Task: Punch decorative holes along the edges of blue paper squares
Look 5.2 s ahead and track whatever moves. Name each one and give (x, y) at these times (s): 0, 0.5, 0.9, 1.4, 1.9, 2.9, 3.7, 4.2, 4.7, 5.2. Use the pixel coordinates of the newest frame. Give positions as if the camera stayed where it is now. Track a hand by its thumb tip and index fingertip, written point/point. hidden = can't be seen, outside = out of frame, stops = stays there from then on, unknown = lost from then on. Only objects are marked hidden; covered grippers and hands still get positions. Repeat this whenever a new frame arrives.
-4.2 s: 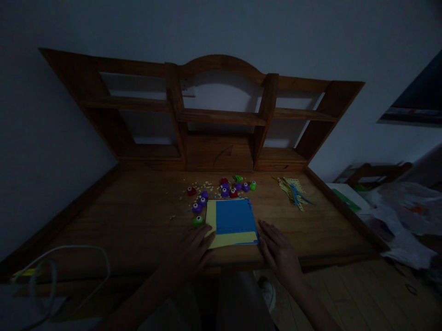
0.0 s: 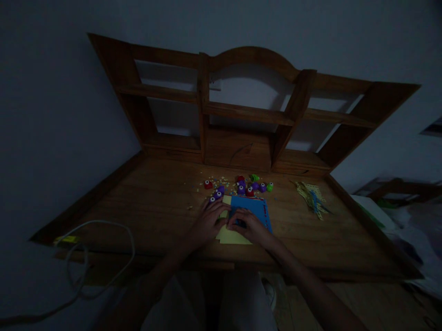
punched blue paper strip: hidden hidden hidden hidden hidden hidden hidden hidden (239, 229) (248, 235)
right hand: (229, 229)/(230, 226) (231, 228)/(231, 228) (236, 230)/(235, 227) (234, 229)/(234, 230) (232, 230)/(233, 229) (238, 234)/(235, 229) (241, 235)/(239, 230) (242, 230)/(241, 229) (246, 234)/(242, 224) (251, 237)/(247, 230)

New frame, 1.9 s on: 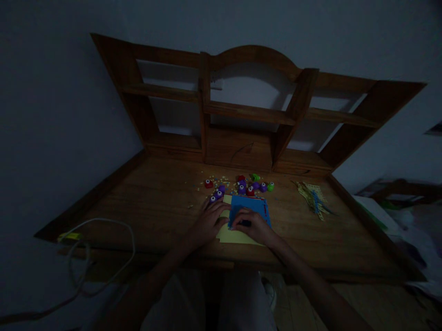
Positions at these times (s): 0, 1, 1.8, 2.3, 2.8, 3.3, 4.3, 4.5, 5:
punched blue paper strip: hidden hidden hidden hidden (239, 229) (248, 234) (247, 233) (249, 237) (249, 242)
right hand: (232, 229)/(232, 228) (238, 233)/(235, 228) (241, 234)/(239, 229) (241, 230)/(241, 229) (246, 233)/(242, 224) (251, 237)/(247, 230) (257, 235)/(255, 235) (260, 239)/(255, 234) (261, 237)/(259, 238)

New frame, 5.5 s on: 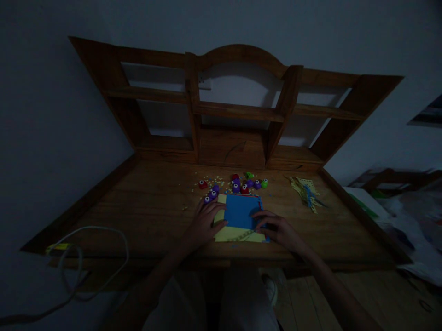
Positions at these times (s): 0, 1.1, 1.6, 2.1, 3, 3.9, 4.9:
blue paper square: (242, 211) (243, 211) (242, 211) (242, 211) (238, 192) (243, 213) (244, 219)
punched blue paper strip: (247, 238) (252, 256) (319, 190) (319, 196) (319, 208) stops
left hand: (226, 222)/(229, 211) (226, 222)/(228, 211) (245, 247)/(251, 235) (245, 244)/(250, 231) (227, 216)/(232, 204) (222, 215)/(220, 212) (220, 216)/(217, 213)
right hand: (259, 232)/(257, 232) (275, 242)/(272, 243) (332, 208)/(332, 204) unknown

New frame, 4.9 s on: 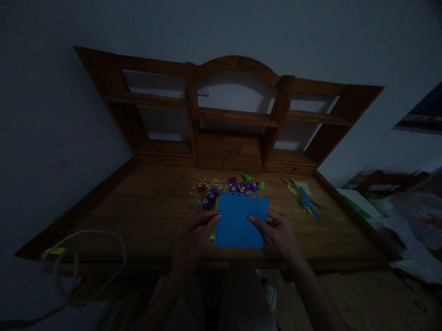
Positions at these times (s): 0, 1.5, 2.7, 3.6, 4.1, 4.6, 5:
left hand: (218, 217)/(216, 214) (221, 235)/(224, 233) (234, 230)/(231, 230) (229, 232)/(233, 232) (220, 231)/(230, 229) (221, 248)/(238, 234) (220, 248)/(237, 234)
right hand: (252, 218)/(252, 220) (252, 235)/(247, 228) (246, 231)/(249, 230) stops

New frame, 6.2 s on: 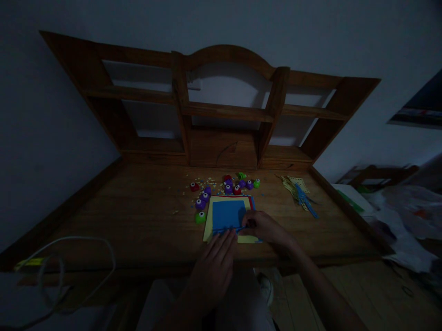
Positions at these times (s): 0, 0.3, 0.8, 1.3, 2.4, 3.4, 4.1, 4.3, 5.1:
left hand: (230, 263)/(241, 240) (232, 262)/(239, 240) (235, 262)/(242, 240) (228, 267)/(233, 243) (231, 262)/(235, 241) (218, 262)/(226, 241) (222, 263)/(235, 243) (225, 263)/(237, 242) (207, 263)/(218, 241)
right hand: (240, 233)/(243, 229) (240, 233)/(243, 230) (240, 233)/(243, 229) (247, 233)/(243, 220) (255, 246)/(247, 232) (252, 250)/(241, 237) (251, 253)/(242, 248) (257, 250)/(249, 246) (257, 253)/(247, 244)

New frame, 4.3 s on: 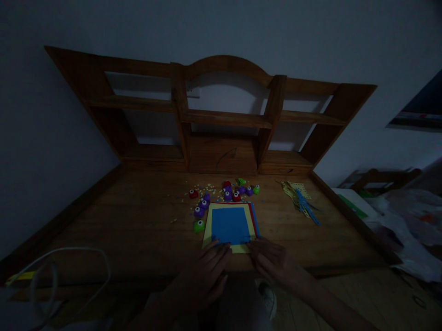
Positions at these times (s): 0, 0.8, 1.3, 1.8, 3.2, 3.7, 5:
left hand: (224, 275)/(236, 252) (205, 275)/(217, 252) (218, 271)/(232, 247) (204, 275)/(221, 251) (213, 225)/(218, 218) (211, 228)/(217, 218) (212, 231)/(218, 218)
right hand: (258, 260)/(249, 257) (258, 264)/(247, 255) (254, 258)/(247, 255) (254, 259)/(244, 252) (220, 237)/(217, 234) (213, 238)/(213, 237) (213, 241)/(215, 237)

